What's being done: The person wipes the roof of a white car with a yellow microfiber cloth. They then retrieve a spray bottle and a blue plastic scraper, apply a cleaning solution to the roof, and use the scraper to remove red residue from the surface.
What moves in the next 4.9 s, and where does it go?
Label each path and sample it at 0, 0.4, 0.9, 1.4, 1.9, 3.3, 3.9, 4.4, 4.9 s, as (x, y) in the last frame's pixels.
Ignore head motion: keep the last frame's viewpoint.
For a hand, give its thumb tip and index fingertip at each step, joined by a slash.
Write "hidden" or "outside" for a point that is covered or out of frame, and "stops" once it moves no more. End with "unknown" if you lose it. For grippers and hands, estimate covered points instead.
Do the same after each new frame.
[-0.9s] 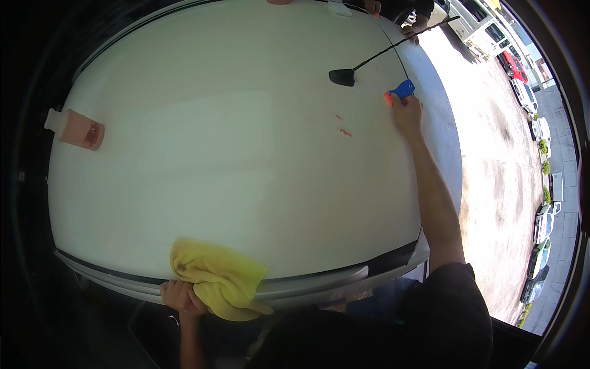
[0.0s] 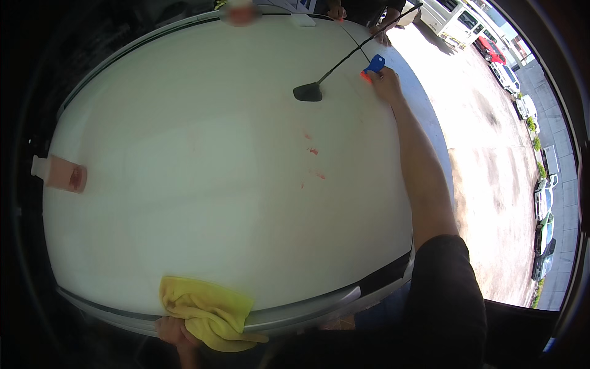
blue plastic scraper with orange blade: (373, 67) (377, 91) (377, 66) (379, 119) (392, 103) (389, 131) (384, 134) (400, 142) (374, 142)
right hand: (368, 69)/(373, 71) (372, 90)/(376, 90) (371, 78)/(376, 80) (375, 117)/(377, 114) (379, 116)/(383, 115) (382, 132)/(383, 130) (381, 135)/(386, 140) (374, 159)/(379, 163) (357, 151)/(363, 152)

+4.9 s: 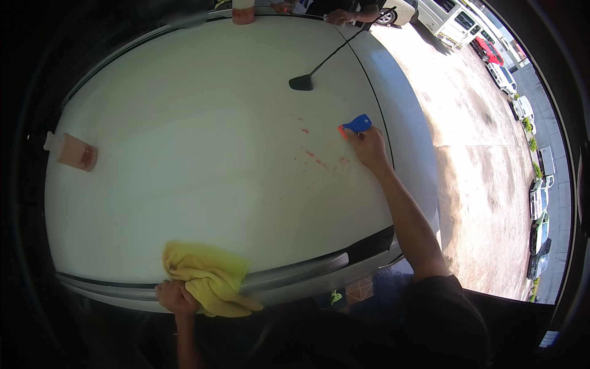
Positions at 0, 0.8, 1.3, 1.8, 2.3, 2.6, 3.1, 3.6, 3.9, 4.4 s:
blue plastic scraper with orange blade: (357, 125) (327, 90) (324, 81) (302, 89) (301, 81) (300, 79) (284, 86) (299, 40) (282, 61) (293, 61)
right hand: (342, 132)/(348, 134) (318, 91)/(329, 99) (305, 97)/(315, 101) (294, 96)/(306, 100) (291, 91)/(300, 96) (288, 88)/(299, 94) (282, 87)/(294, 95) (293, 53)/(301, 58) (274, 59)/(277, 61) (282, 67)/(283, 63)

